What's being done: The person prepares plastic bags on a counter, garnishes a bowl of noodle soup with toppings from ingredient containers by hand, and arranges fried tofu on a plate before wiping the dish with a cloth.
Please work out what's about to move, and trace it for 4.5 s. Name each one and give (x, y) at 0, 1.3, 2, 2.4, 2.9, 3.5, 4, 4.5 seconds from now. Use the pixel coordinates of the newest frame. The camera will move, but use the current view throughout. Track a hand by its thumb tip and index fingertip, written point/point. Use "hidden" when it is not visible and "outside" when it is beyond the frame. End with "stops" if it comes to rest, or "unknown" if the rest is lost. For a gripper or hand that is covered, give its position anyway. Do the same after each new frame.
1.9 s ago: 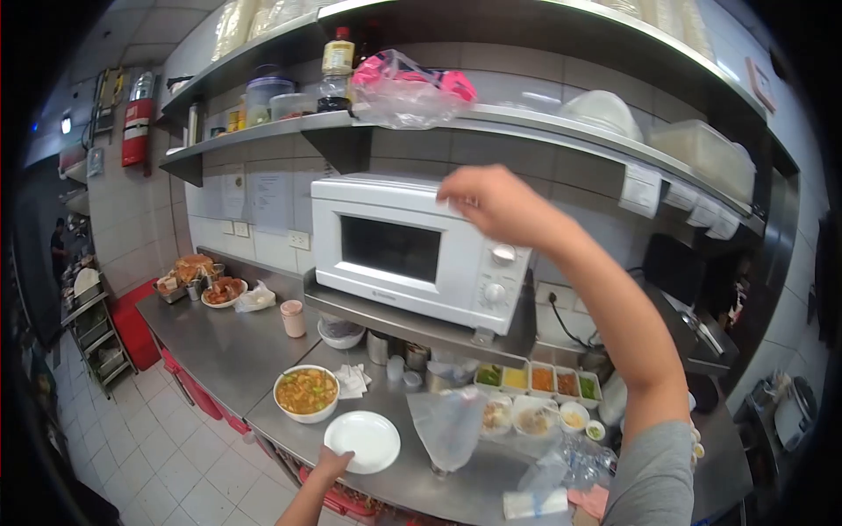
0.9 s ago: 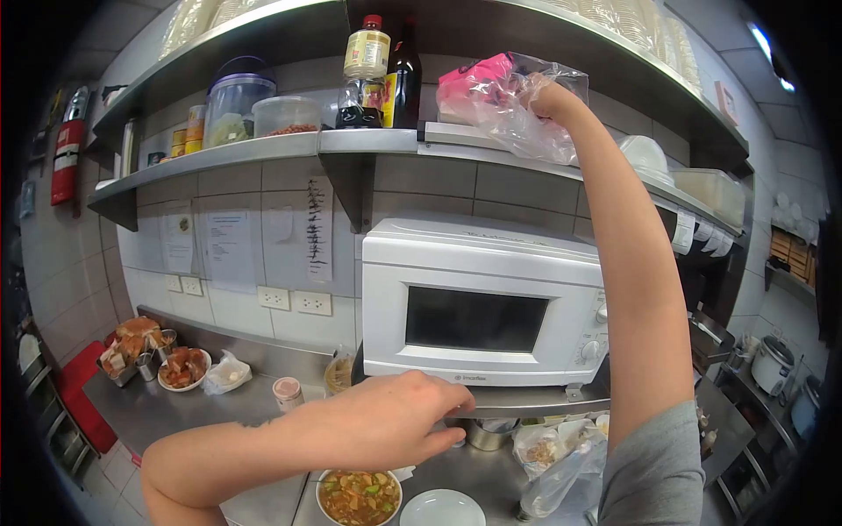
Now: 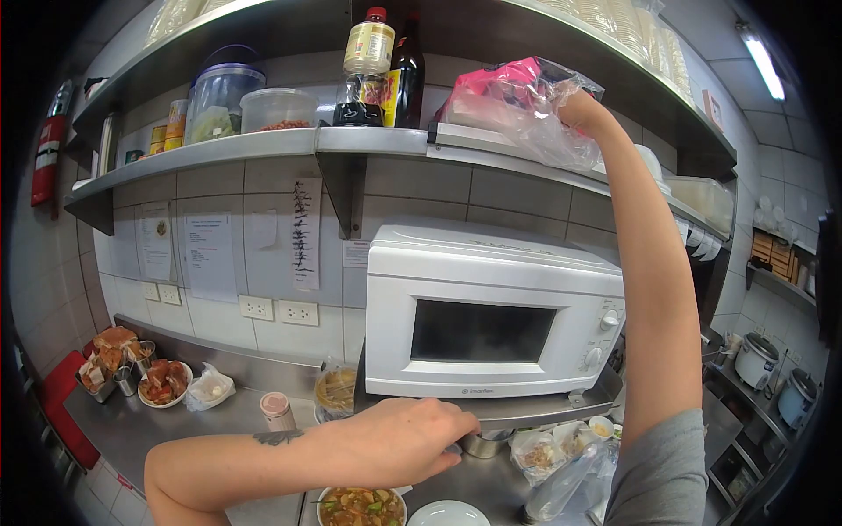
white paper napkin: hidden (506, 421) outside stops
left hand: (459, 461)/(471, 432) (497, 468)/(494, 412) (363, 471)/(364, 454) (305, 515)/(295, 491) outside/(324, 501) (318, 504)/(317, 495) (312, 507)/(312, 500) (338, 525)/(332, 520)
right hand: (547, 108)/(546, 108) (510, 491)/(513, 479) (468, 525)/(475, 500) outside/(439, 515) (406, 514)/(400, 489) (386, 491)/(385, 462) (421, 502)/(421, 484) outside/(449, 511)

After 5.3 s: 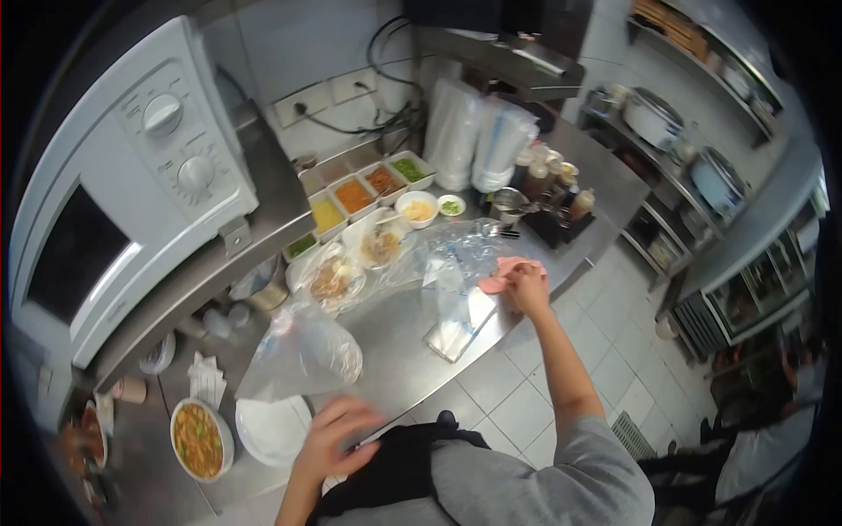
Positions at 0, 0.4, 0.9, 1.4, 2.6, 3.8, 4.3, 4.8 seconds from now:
pink cloth: (508, 275) (490, 312) (341, 449) (245, 477) (170, 397) (211, 437) hidden hidden
left hand: (373, 440)/(375, 414) (504, 339)/(488, 329) (308, 460)/(278, 445) (152, 459)/(156, 450) (159, 419)/(162, 420) (163, 429)/(168, 428) unknown
right hand: (512, 281)/(512, 273) (510, 306)/(510, 308) (354, 447)/(338, 444) (238, 452)/(230, 460) (165, 396)/(174, 403) (199, 423)/(209, 420) unknown

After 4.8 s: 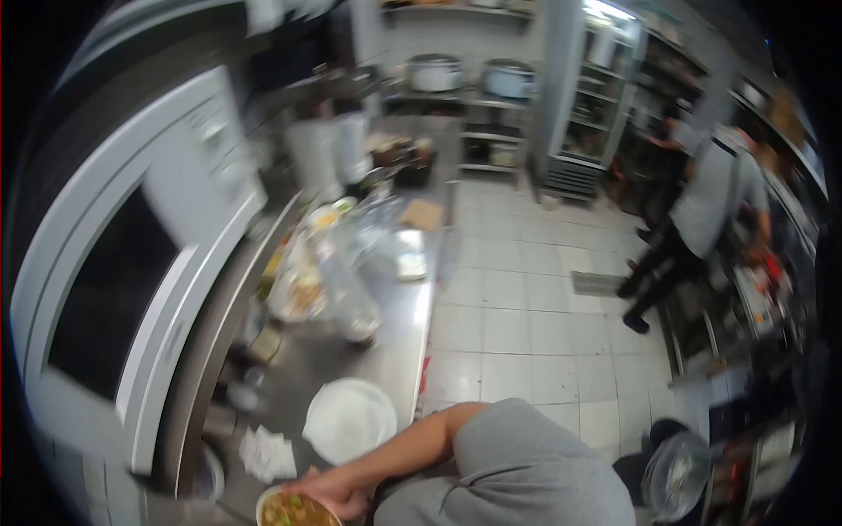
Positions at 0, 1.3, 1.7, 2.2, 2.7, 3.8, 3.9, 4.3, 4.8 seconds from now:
pink cloth: hidden (344, 496) outside outside outside outside stops

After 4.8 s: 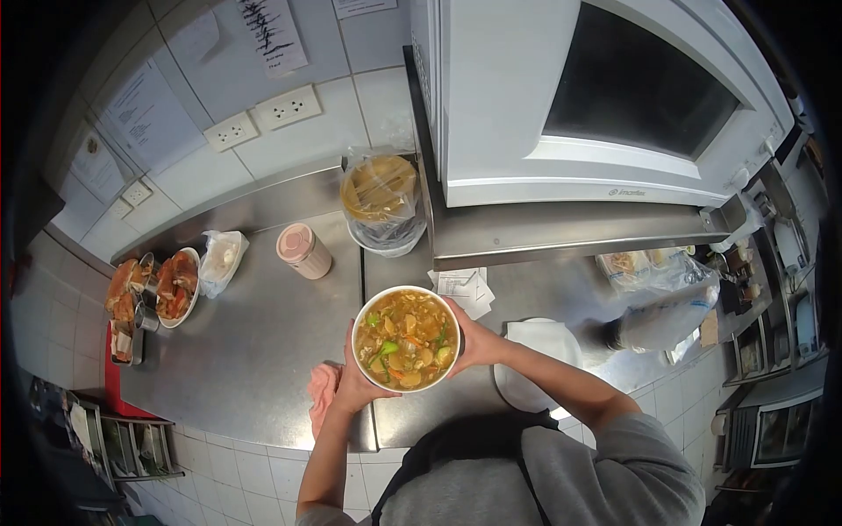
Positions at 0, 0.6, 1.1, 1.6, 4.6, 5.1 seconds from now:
white bowl of noodle soup: (405, 339) (417, 342) (497, 356) (548, 361) hidden hidden
left hand: (404, 396)/(354, 324) (413, 400)/(365, 327) (482, 415)/(444, 332) (528, 409)/(509, 333) unknown
right hand: (447, 379)/(438, 296) (459, 384)/(448, 299) (533, 404)/(544, 317) (575, 409)/(590, 330) unknown

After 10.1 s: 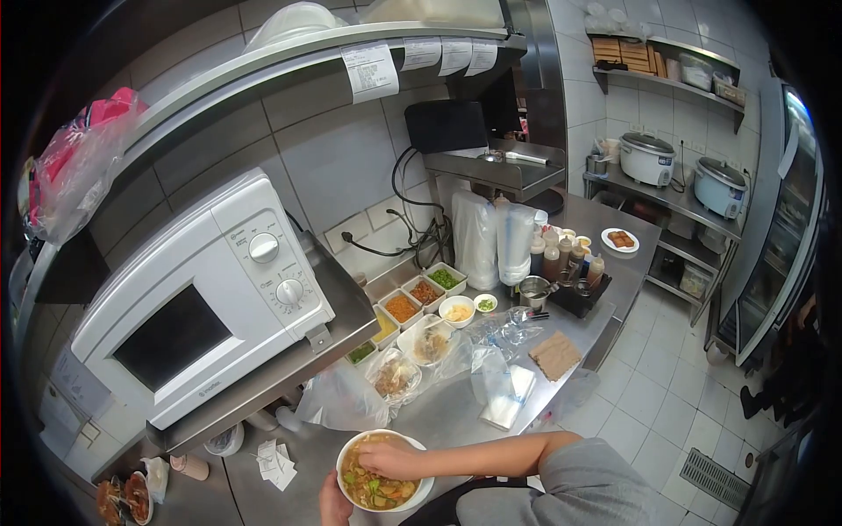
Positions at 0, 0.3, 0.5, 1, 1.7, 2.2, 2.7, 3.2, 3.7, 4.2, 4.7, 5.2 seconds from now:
white bowl of noodle soup: (380, 472) (380, 471) (381, 470) (384, 468) (460, 456) (620, 397) (662, 317) (647, 238) (608, 205) (587, 212) stops
plain white plate: (420, 484) (422, 483) (431, 483) (456, 484) (495, 483) (609, 406) (671, 340) (643, 262) (621, 217) (597, 222) stops
left hand: (333, 472)/(347, 464) (335, 473)/(353, 465) (339, 479)/(355, 471) (356, 480)/(365, 469) (424, 460)/(434, 454) (585, 398)/(592, 392) (635, 311)/(641, 314) (626, 233)/(630, 235) (596, 211)/(595, 210) (575, 215)/(574, 216) (594, 221)/(595, 228) (609, 231)/(605, 230)
right hand: (369, 470)/(364, 468) (395, 469)/(368, 459) (408, 428)/(410, 424) (413, 435)/(396, 451) (489, 427)/(464, 439) (651, 365)/(630, 378) (687, 296)/(672, 305) unknown

